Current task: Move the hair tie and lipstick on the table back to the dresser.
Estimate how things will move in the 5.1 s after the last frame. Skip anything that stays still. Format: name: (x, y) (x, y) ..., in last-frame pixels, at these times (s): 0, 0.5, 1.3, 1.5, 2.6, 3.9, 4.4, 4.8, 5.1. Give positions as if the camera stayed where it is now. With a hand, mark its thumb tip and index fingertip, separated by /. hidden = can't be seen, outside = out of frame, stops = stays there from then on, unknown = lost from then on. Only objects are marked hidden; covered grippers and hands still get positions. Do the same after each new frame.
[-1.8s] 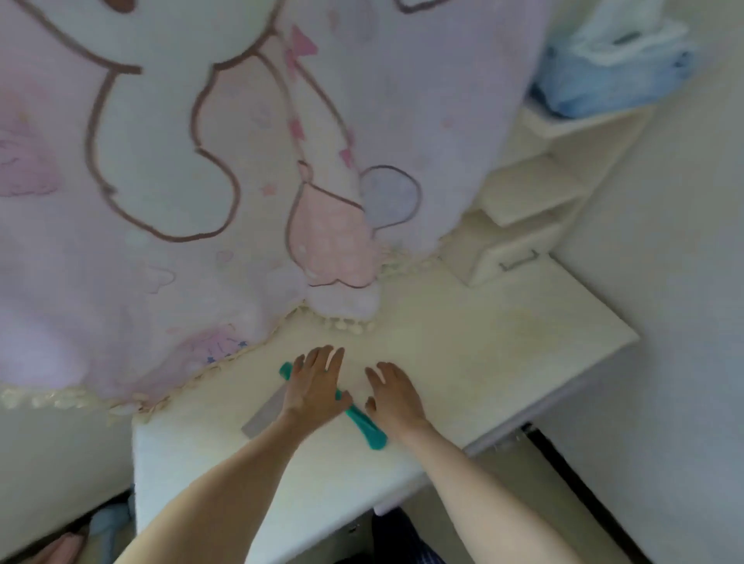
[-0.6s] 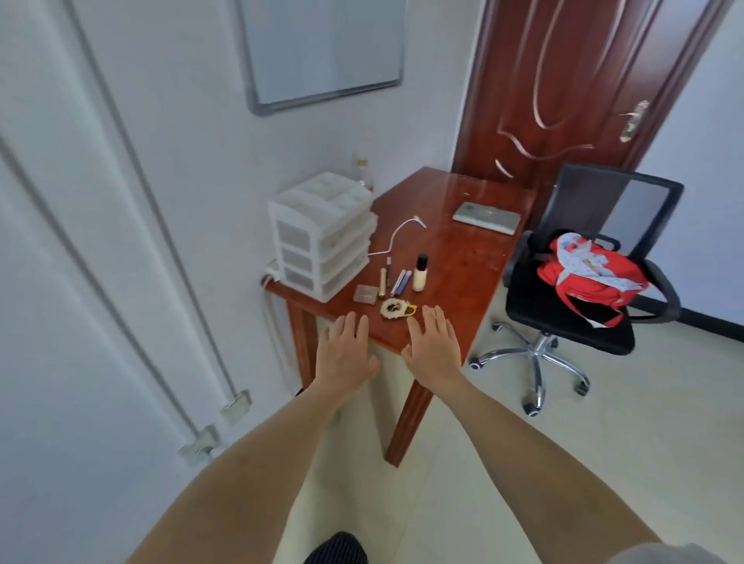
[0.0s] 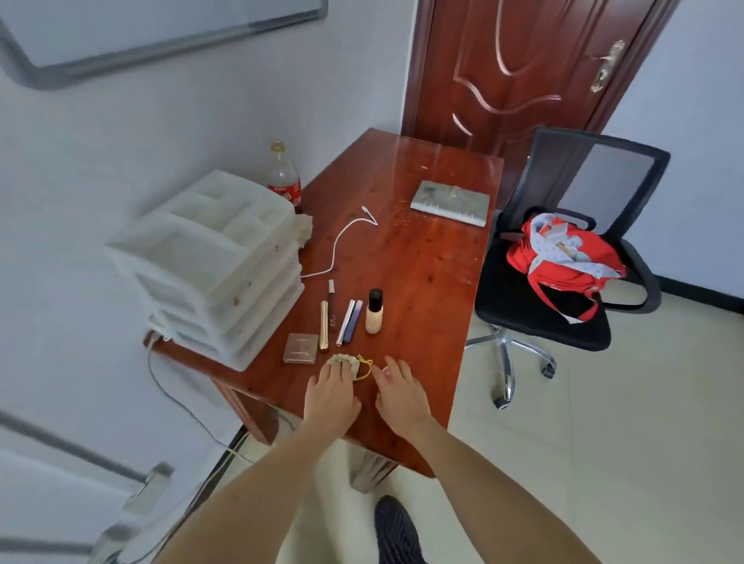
left hand: (354, 392)/(347, 358) (350, 390)/(354, 373) (166, 511)/(135, 537) outside unknown
right hand: (379, 386)/(374, 358) (385, 374)/(381, 357) (218, 452)/(219, 441) outside unknown

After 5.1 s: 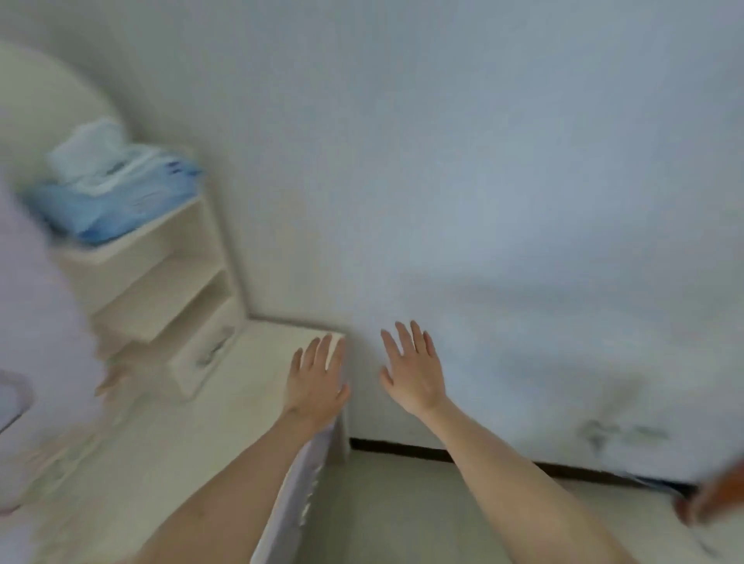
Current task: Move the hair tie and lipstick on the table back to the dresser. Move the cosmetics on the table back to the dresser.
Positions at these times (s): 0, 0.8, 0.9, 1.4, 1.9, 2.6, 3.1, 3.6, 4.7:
foundation bottle with black cap: outside outside outside outside outside outside outside outside (334, 459)
left hand: (343, 387)/(333, 356) outside outside outside outside outside outside outside outside
right hand: (382, 373)/(387, 339) outside outside outside outside outside outside outside (325, 481)/(324, 471)

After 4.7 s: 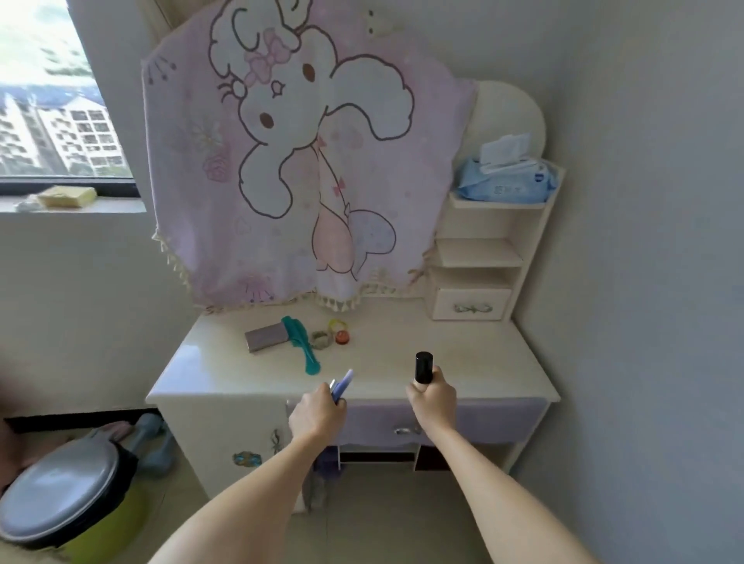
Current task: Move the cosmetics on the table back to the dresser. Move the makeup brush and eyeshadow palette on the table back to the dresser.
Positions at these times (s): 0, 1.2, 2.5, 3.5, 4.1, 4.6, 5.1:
foundation bottle with black cap: (423, 372) (392, 317) (378, 321) stops
blue and white cosmetic pens: (341, 385) (372, 326) (363, 336) stops
left hand: (337, 394)/(331, 399) (372, 324)/(364, 325) (366, 341)/(361, 327) (541, 353)/(571, 318) unknown
right hand: (413, 386)/(418, 383) (383, 329)/(389, 326) (401, 360)/(398, 336) (563, 403)/(606, 388) unknown

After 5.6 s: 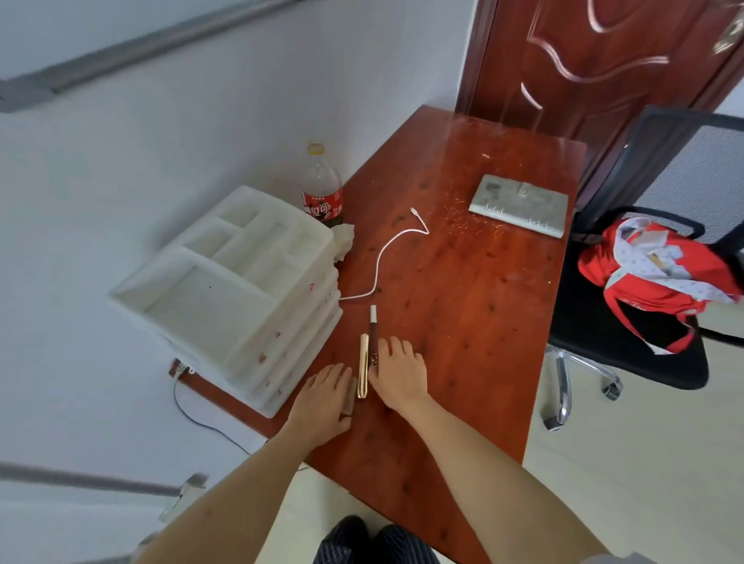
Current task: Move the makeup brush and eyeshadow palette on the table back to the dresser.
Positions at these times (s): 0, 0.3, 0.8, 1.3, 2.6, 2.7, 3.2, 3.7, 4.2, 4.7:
gold and brown makeup brushes: (367, 358) (366, 356) (380, 349) (327, 393) hidden hidden hidden hidden hidden hidden
small square eyeshadow palette: (348, 395) (348, 392) (353, 389) (295, 439) hidden hidden hidden hidden hidden hidden
left hand: (351, 413)/(351, 361) (346, 407)/(346, 373) (353, 399)/(351, 371) (306, 457)/(286, 426) unknown
right hand: (372, 363)/(382, 338) (354, 355)/(376, 324) (392, 358)/(393, 352) (326, 405)/(333, 400) unknown

